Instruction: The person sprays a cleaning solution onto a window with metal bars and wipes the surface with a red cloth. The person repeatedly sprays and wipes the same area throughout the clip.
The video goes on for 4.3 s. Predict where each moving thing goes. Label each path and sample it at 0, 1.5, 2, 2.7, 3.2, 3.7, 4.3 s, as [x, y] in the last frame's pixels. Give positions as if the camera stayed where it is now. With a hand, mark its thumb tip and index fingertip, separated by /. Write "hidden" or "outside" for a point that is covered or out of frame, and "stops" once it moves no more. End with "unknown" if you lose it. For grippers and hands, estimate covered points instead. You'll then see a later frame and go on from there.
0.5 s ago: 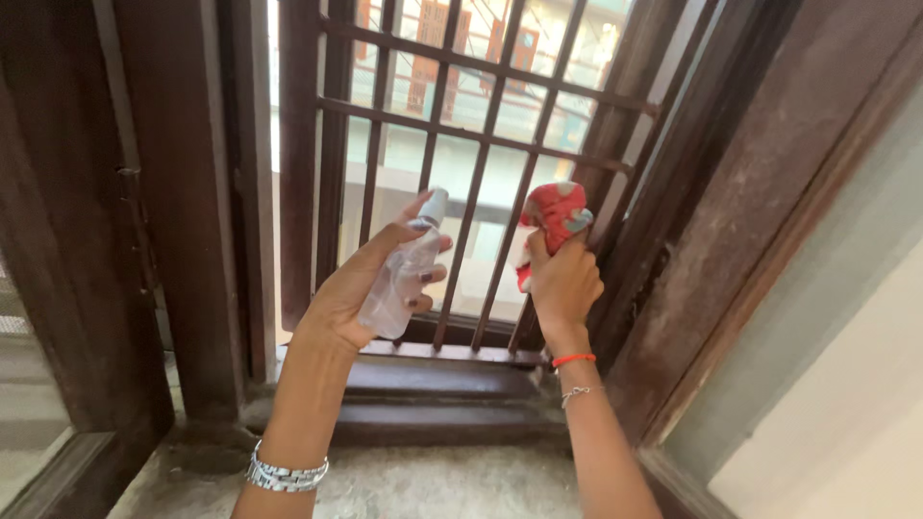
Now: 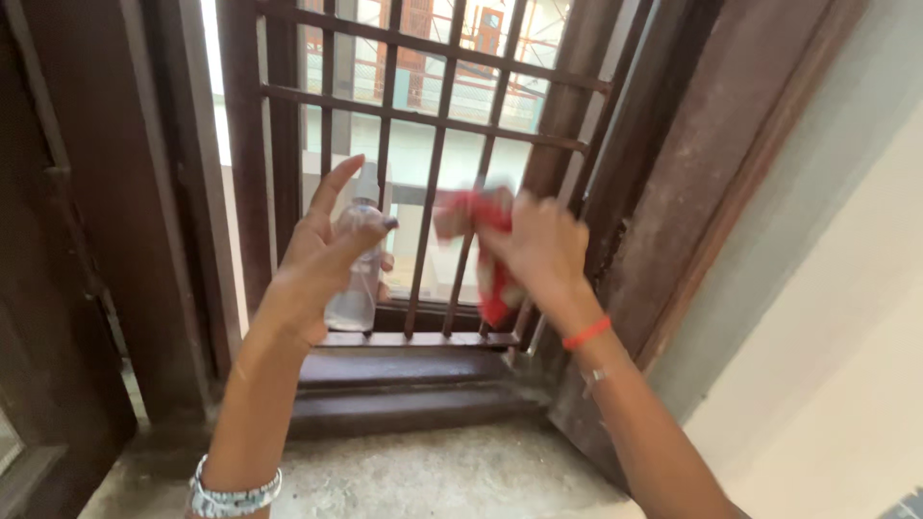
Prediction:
clear plastic spray bottle: [358, 254] [337, 227] [301, 213] [301, 213] [285, 209] [347, 221] [371, 241]
red patterned cloth: [483, 231] [404, 219] [364, 292] [367, 220] [369, 157] [392, 331] [412, 275]
left hand: [395, 225]/[359, 161] [358, 218]/[325, 142] [319, 194]/[278, 112] [324, 189]/[268, 116] [306, 182]/[246, 102] [367, 209]/[327, 125] [384, 235]/[362, 172]
right hand: [483, 231]/[521, 226] [390, 218]/[434, 212] [343, 313]/[388, 290] [295, 304]/[310, 296] [358, 176]/[402, 157] [382, 319]/[393, 292] [399, 287]/[430, 271]

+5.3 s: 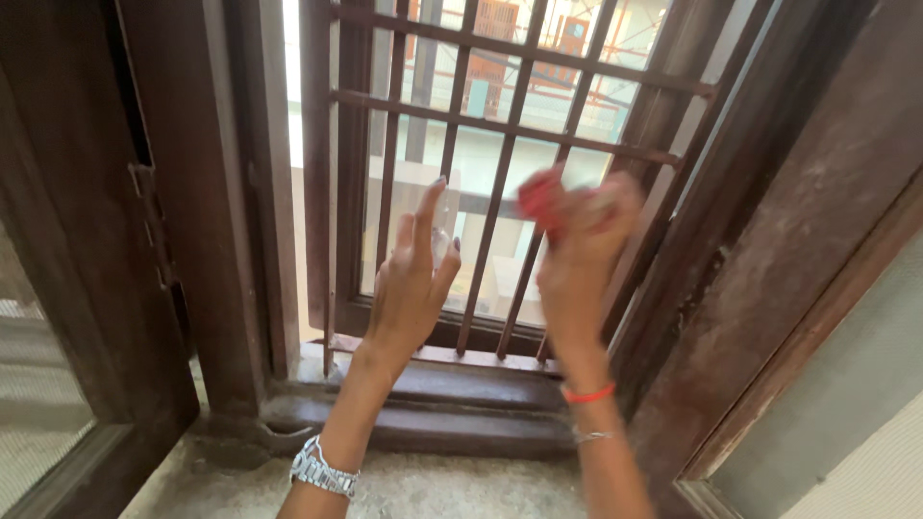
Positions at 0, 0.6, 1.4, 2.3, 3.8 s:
clear plastic spray bottle: [437, 245] [443, 246] [443, 243] [428, 253] [420, 217]
red patterned cloth: [560, 206] [540, 314] [546, 331] [430, 324] [405, 325]
left hand: [456, 243]/[434, 179] [454, 246]/[437, 181] [456, 242]/[441, 179] [449, 250]/[451, 170] [445, 215]/[427, 131]
right hand: [554, 225]/[582, 157] [558, 331]/[537, 312] [553, 345]/[540, 336] [452, 370]/[422, 346] [386, 364]/[376, 348]

